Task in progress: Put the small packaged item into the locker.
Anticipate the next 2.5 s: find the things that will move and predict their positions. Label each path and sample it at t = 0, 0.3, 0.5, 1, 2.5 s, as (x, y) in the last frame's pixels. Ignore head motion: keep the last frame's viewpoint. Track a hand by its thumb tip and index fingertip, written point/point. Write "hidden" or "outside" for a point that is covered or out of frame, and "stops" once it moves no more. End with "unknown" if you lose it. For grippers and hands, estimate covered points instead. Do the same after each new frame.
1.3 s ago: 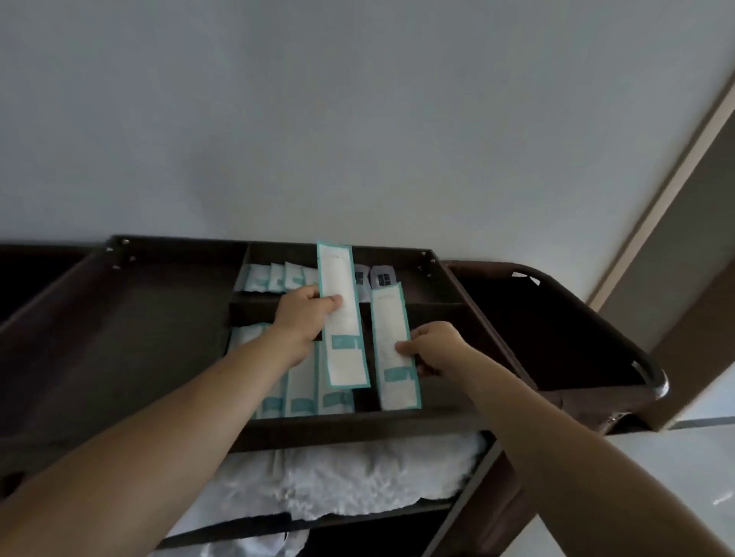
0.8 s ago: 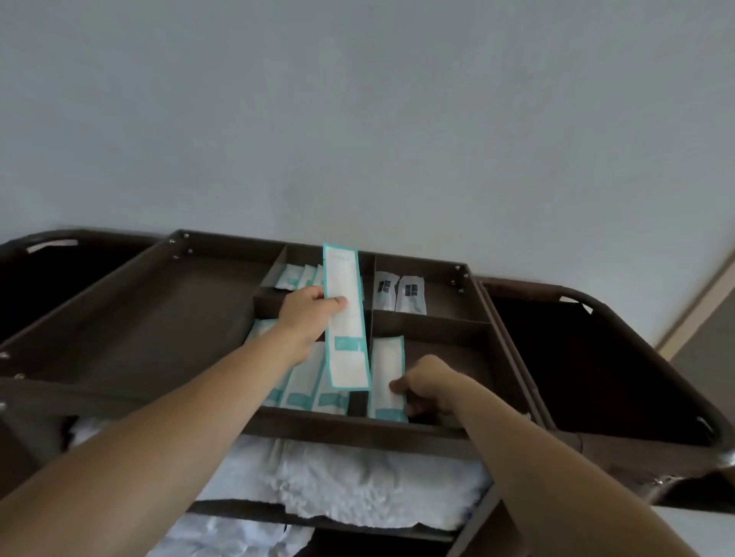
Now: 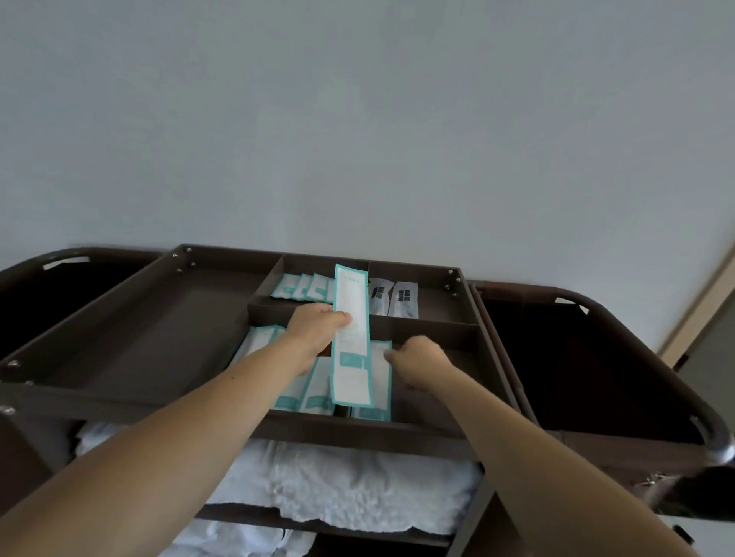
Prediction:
long white packet with teal border: (351, 335) (383, 348) (406, 360) (404, 383) (405, 383)
left hand: (347, 317)/(350, 319) (378, 329)/(382, 329) (370, 324)/(376, 329) (350, 330)/(356, 337) (346, 338)/(352, 340)
right hand: (384, 352)/(397, 366) (381, 340)/(392, 348) (405, 361)/(417, 366) (418, 388)/(422, 400) (425, 394)/(425, 398)

